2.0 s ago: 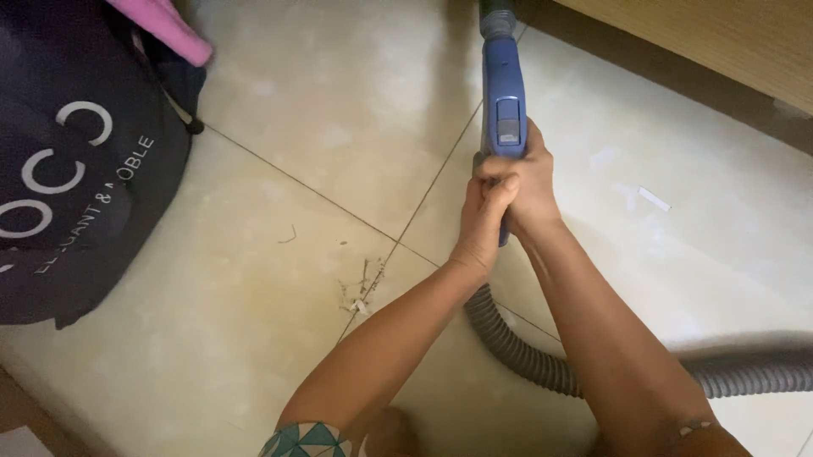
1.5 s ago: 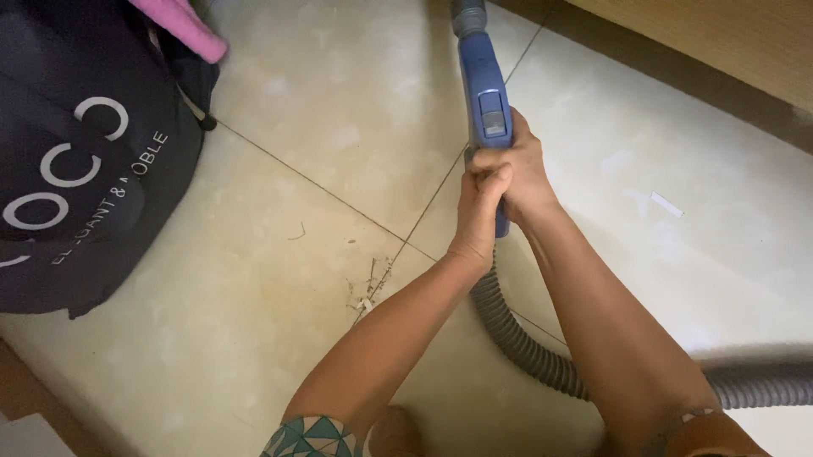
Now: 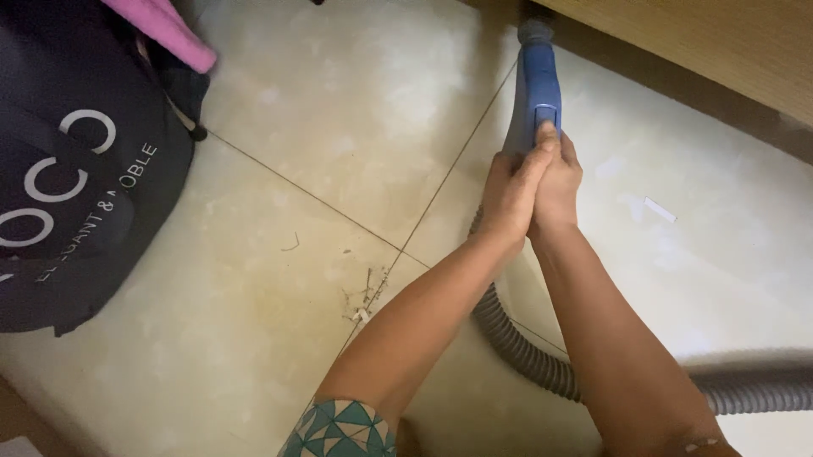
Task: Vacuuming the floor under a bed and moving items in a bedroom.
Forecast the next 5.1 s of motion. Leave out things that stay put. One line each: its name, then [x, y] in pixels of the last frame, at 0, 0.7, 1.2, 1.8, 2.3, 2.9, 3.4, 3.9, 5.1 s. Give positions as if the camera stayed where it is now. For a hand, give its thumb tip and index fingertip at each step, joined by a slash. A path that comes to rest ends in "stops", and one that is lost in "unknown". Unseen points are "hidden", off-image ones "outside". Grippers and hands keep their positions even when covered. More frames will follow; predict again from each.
blue vacuum handle with gray hose: [544, 121] [537, 121] [523, 118] [491, 117] [466, 99] [482, 105] [504, 112] [545, 115] [593, 123]
left hand: [550, 141]/[547, 163] [518, 145]/[515, 156] [506, 142]/[509, 159] [475, 143]/[485, 157] [452, 121]/[464, 140] [471, 128]/[479, 146] [492, 135]/[500, 153] [533, 138]/[533, 160] [574, 144]/[570, 171]
right hand: [546, 124]/[533, 131] [541, 116]/[523, 128] [525, 116]/[509, 132] [489, 120]/[481, 129] [463, 99]/[454, 116] [481, 112]/[471, 128] [504, 117]/[490, 135] [546, 120]/[526, 135] [604, 126]/[571, 136]

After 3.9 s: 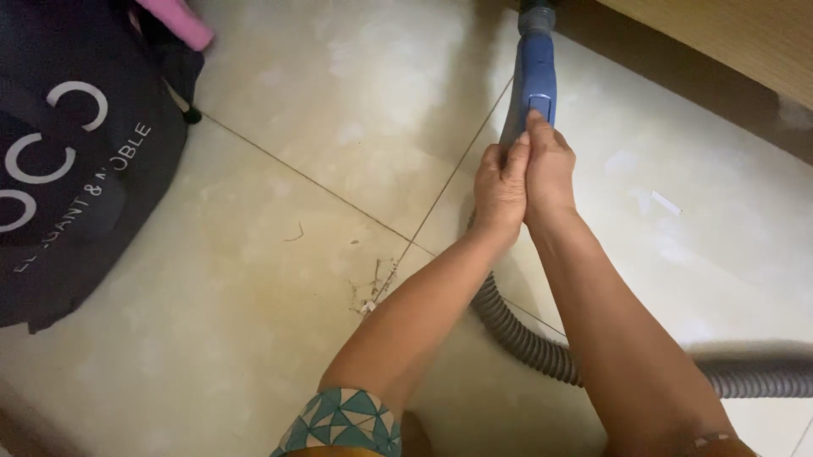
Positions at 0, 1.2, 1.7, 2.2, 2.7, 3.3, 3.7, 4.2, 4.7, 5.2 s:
blue vacuum handle with gray hose: [537, 109] [585, 118] [578, 108] [543, 116] [546, 122] [569, 125] [590, 131] [587, 128] [555, 119] [555, 116]
left hand: [526, 134]/[525, 156] [567, 139]/[562, 167] [560, 134]/[554, 159] [530, 144]/[535, 161] [530, 150]/[533, 163] [552, 150]/[554, 165] [566, 156]/[565, 174] [557, 153]/[560, 169] [530, 139]/[540, 165] [542, 136]/[549, 154]
right hand: [540, 115]/[518, 130] [596, 120]/[563, 131] [576, 109]/[557, 131] [537, 118]/[529, 138] [540, 125]/[528, 146] [567, 126]/[547, 148] [586, 134]/[568, 151] [577, 130]/[562, 147] [546, 120]/[540, 132] [568, 133]/[563, 143]

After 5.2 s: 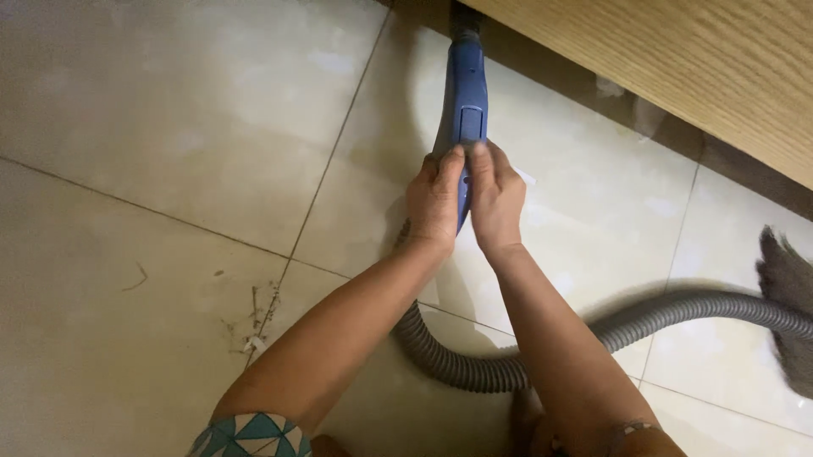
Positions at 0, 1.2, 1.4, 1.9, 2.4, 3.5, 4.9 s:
blue vacuum handle with gray hose: [469, 122] [462, 110] [469, 116] [480, 142] [494, 154] [498, 153] [484, 150]
crumpled white tissue paper: hidden [499, 78] [513, 87] [563, 155] [614, 195] [682, 335] [682, 335]
left hand: [460, 149]/[463, 161] [450, 130]/[461, 149] [455, 133]/[466, 151] [468, 159]/[471, 168] [486, 171]/[485, 175] [492, 169]/[490, 173] [476, 166]/[477, 170]
right hand: [486, 145]/[475, 148] [512, 153]/[527, 136] [511, 173]/[538, 148] [515, 185]/[546, 156] [592, 215]/[591, 216] [659, 245]/[682, 208] [530, 261]/[536, 244]

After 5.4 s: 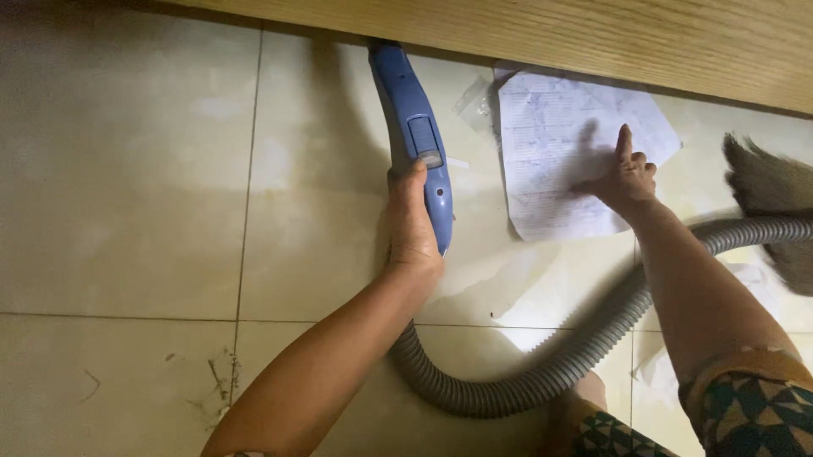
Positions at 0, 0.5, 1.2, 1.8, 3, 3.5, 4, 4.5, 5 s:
blue vacuum handle with gray hose: [420, 140] [425, 139] [451, 139] [464, 135] [406, 157] [356, 160] [332, 156] [348, 154] [341, 161]
printed white paper sheet: [574, 152] [564, 151] [700, 294] [768, 443] [768, 443] hidden hidden hidden hidden
small clear plastic wrapper: [476, 104] [476, 104] [619, 241] [669, 308] hidden hidden hidden hidden hidden
left hand: [418, 161]/[424, 165] [423, 161]/[425, 159] [452, 158]/[443, 164] [467, 155]/[451, 157] [394, 179]/[413, 177] [354, 189]/[374, 196] [325, 181]/[358, 189] [318, 180]/[359, 188] [321, 219]/[343, 207]
right hand: [567, 193]/[631, 127] [585, 184]/[598, 154] [727, 345]/[738, 298] [645, 276]/[678, 218] [443, 161]/[428, 142] [370, 178]/[374, 152] [343, 167]/[348, 145] [372, 180]/[363, 154] [324, 213]/[333, 158]

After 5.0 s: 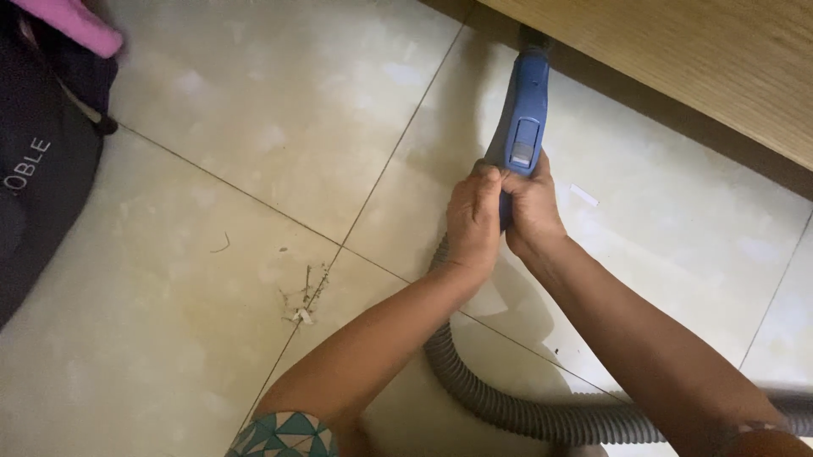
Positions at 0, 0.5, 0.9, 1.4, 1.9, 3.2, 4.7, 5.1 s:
blue vacuum handle with gray hose: [523, 140] [513, 132] [529, 104] [524, 74] [535, 45] [495, 29] [468, 42] [487, 39]
left hand: [489, 171]/[500, 179] [496, 200]/[477, 172] [507, 212]/[468, 156] [523, 183]/[475, 116] [513, 161]/[494, 92] [505, 145]/[463, 78] [490, 147]/[441, 85] [495, 145]/[452, 84]
right hand: [490, 170]/[514, 139] [481, 174]/[515, 128] [497, 147]/[518, 114] [494, 118]/[514, 81] [509, 88]/[530, 44] [475, 78]/[489, 27] [452, 88]/[468, 38] [467, 86]/[485, 34]

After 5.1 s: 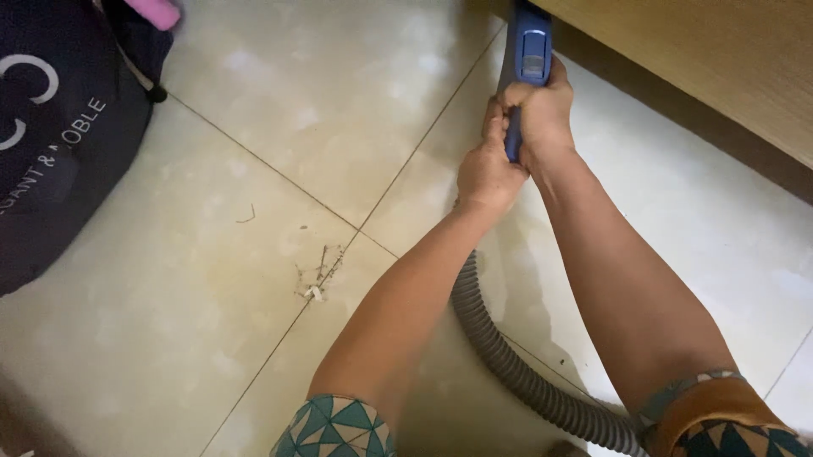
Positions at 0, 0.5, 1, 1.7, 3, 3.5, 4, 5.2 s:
blue vacuum handle with gray hose: [532, 56] [564, 70] [595, 97] [626, 115] [556, 98] [524, 87] [500, 68] [558, 61]
left hand: [529, 159]/[492, 97] [538, 170]/[516, 101] [551, 181]/[543, 114] [560, 190]/[569, 126] [547, 200]/[517, 141] [532, 192]/[497, 135] [518, 171]/[479, 118] [530, 149]/[518, 88]
right hand: [508, 98]/[530, 51] [535, 102]/[560, 68] [565, 115]/[591, 93] [592, 129]/[624, 104] [530, 139]/[559, 93] [504, 132]/[531, 79] [483, 115]/[506, 59] [534, 80]/[553, 60]

